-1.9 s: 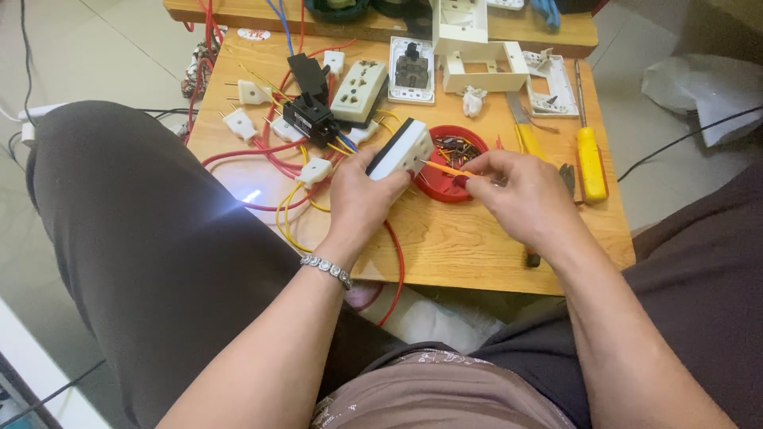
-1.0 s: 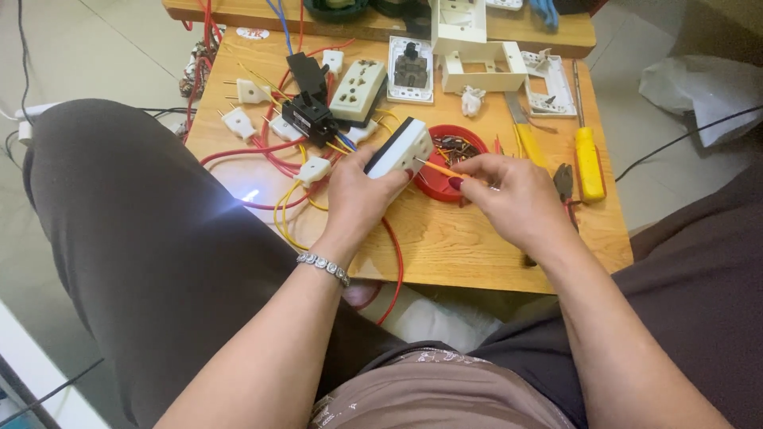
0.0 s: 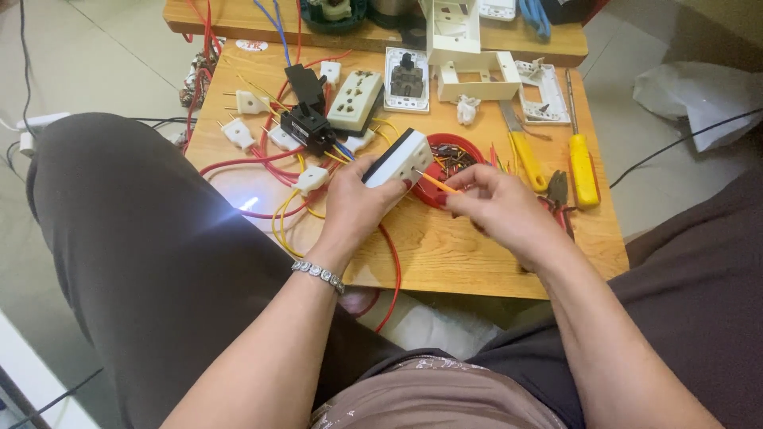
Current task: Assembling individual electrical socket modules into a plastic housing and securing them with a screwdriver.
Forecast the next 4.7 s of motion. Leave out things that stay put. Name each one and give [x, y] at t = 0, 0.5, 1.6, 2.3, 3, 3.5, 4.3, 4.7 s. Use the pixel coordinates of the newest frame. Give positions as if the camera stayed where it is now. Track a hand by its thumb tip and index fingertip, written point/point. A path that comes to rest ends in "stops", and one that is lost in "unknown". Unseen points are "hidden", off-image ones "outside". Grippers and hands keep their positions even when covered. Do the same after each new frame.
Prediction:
left hand: [402, 189]/[389, 164] [406, 192]/[391, 165] [413, 186]/[397, 162] [415, 188]/[398, 168] [416, 191]/[400, 168] [411, 192]/[398, 165] [418, 192]/[402, 168] [412, 194]/[402, 171]
right hand: [445, 202]/[450, 189] [464, 192]/[454, 195] [472, 195]/[455, 182] [473, 204]/[452, 179] [469, 209]/[456, 190] [458, 204]/[446, 196] [462, 205]/[449, 189] [465, 204]/[451, 195]

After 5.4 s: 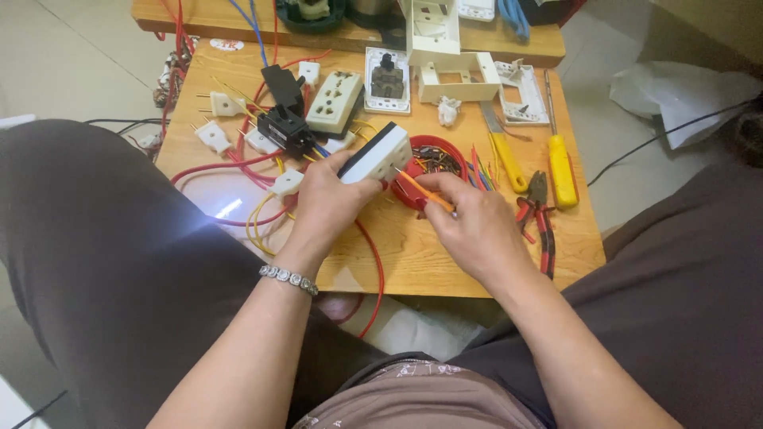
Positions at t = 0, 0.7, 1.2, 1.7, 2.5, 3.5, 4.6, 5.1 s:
white triple socket with black base: [377, 156] [383, 162] [381, 161] [382, 165] [376, 156] [376, 161] [398, 184] [396, 177]
small orange screwdriver: [426, 193] [422, 189] [428, 201] [422, 193] [418, 192] [418, 191] [465, 174] [464, 172]
left hand: [380, 188]/[366, 156] [383, 192]/[377, 163] [383, 192]/[377, 163] [383, 193]/[378, 165] [377, 186]/[365, 155] [378, 191]/[371, 163] [401, 202]/[393, 175] [399, 184]/[378, 163]
right hand: [434, 208]/[418, 185] [438, 204]/[422, 192] [431, 193]/[426, 198] [432, 208]/[422, 200] [424, 215]/[419, 185] [428, 211]/[410, 188] [432, 155]/[435, 164] [428, 161]/[434, 174]

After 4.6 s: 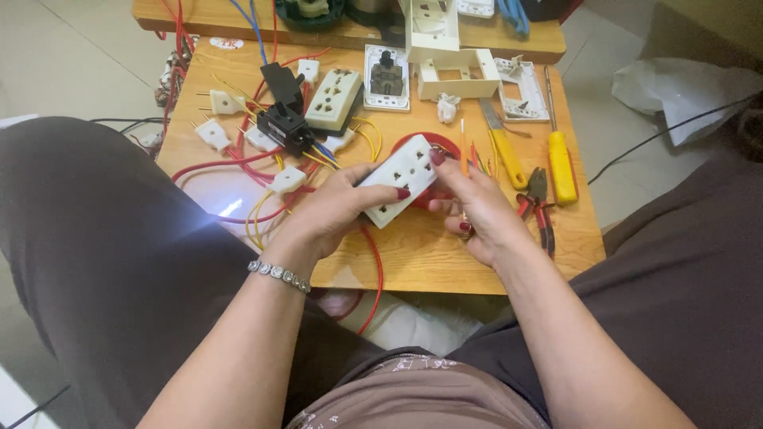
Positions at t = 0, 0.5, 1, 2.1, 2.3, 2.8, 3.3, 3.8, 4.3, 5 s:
white triple socket with black base: [397, 180] [395, 173] [393, 170] [409, 154] [408, 150] [403, 154] [386, 148] stops
small orange screwdriver: [464, 170] [463, 168] [458, 168] [469, 167] [468, 172] [464, 159] [413, 179] stops
left hand: [400, 197]/[392, 172] [398, 180]/[377, 159] [389, 173]/[370, 162] [398, 171]/[395, 164] [385, 151]/[392, 162] [396, 170]/[386, 160] [383, 162]/[371, 151] [385, 167]/[371, 153] [385, 175]/[369, 154] [383, 179]/[369, 153]
right hand: [431, 151]/[434, 160] [427, 157]/[433, 170] [424, 157]/[431, 168] [447, 140]/[442, 156] [444, 136]/[438, 157] [435, 146]/[441, 160] [428, 203]/[413, 175] [427, 198]/[415, 181] [433, 198]/[418, 190] [425, 197]/[413, 197]

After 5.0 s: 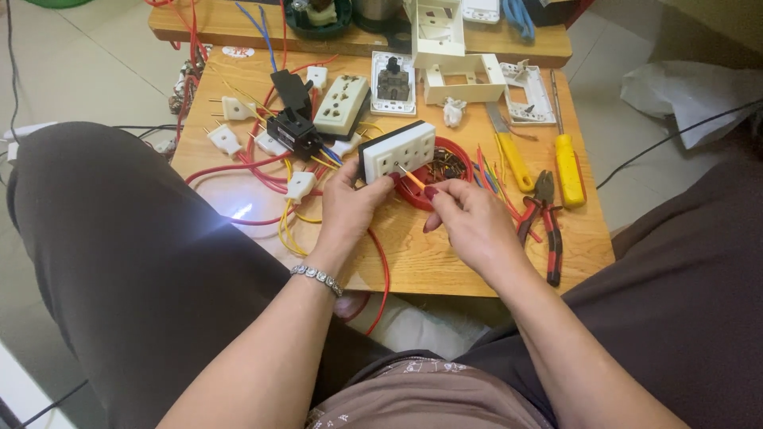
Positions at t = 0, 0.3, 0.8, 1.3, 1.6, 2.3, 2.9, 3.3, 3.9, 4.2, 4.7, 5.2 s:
small orange screwdriver: [421, 185] [420, 184] [421, 185] [426, 186] [431, 192] [424, 188] [437, 199] [426, 182] [425, 181] [437, 197] [424, 186] [424, 184]
right hand: [436, 200]/[425, 200] [434, 204]/[423, 200] [437, 198]/[426, 194] [444, 199]/[434, 205] [436, 207]/[442, 198] [438, 200]/[424, 202] [440, 193]/[431, 198] [440, 201]/[427, 188] [438, 198]/[428, 187] [443, 194]/[449, 192] [437, 204]/[428, 188] [441, 202]/[427, 189]

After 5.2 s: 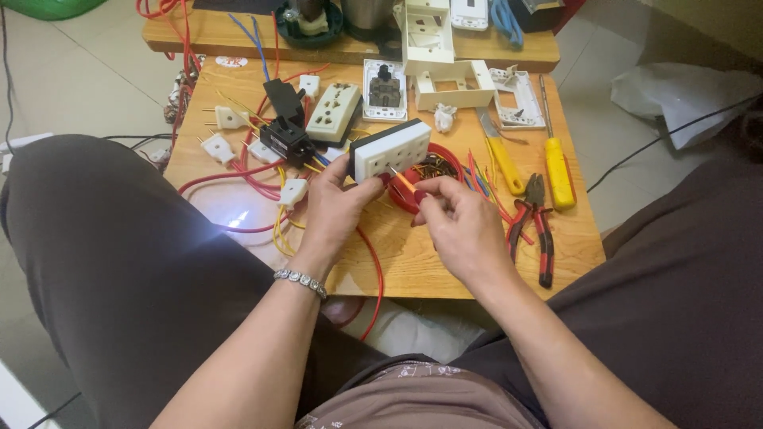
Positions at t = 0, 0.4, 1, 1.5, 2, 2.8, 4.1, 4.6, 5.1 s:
small orange screwdriver: [411, 188] [426, 205] [411, 189] [407, 186] [414, 196] [425, 201] [410, 188] [418, 197] [420, 201]
right hand: [428, 205]/[415, 193] [429, 193]/[425, 192] [424, 205]/[413, 194] [418, 203]/[405, 186] [420, 195]/[418, 189] [432, 202]/[417, 193] [420, 205]/[400, 186] [422, 194]/[426, 197] [425, 194]/[415, 192]

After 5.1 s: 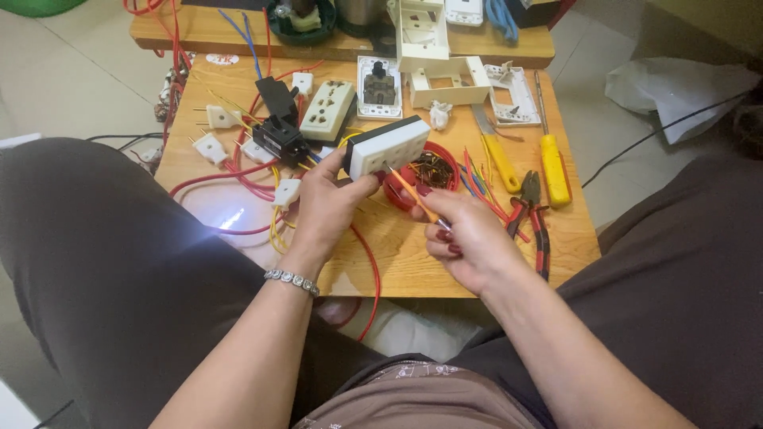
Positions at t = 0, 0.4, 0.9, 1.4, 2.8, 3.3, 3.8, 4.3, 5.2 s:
small orange screwdriver: [420, 200] [406, 188] [415, 193] [413, 194] [412, 190] [413, 190] [425, 204] [410, 192] [399, 194]
right hand: [425, 192]/[415, 191] [399, 205]/[403, 185] [420, 193]/[404, 184] [414, 209]/[406, 190] [416, 208]/[405, 180] [418, 207]/[409, 190] [421, 196]/[414, 198] [415, 212]/[410, 192] [407, 211]/[396, 194]

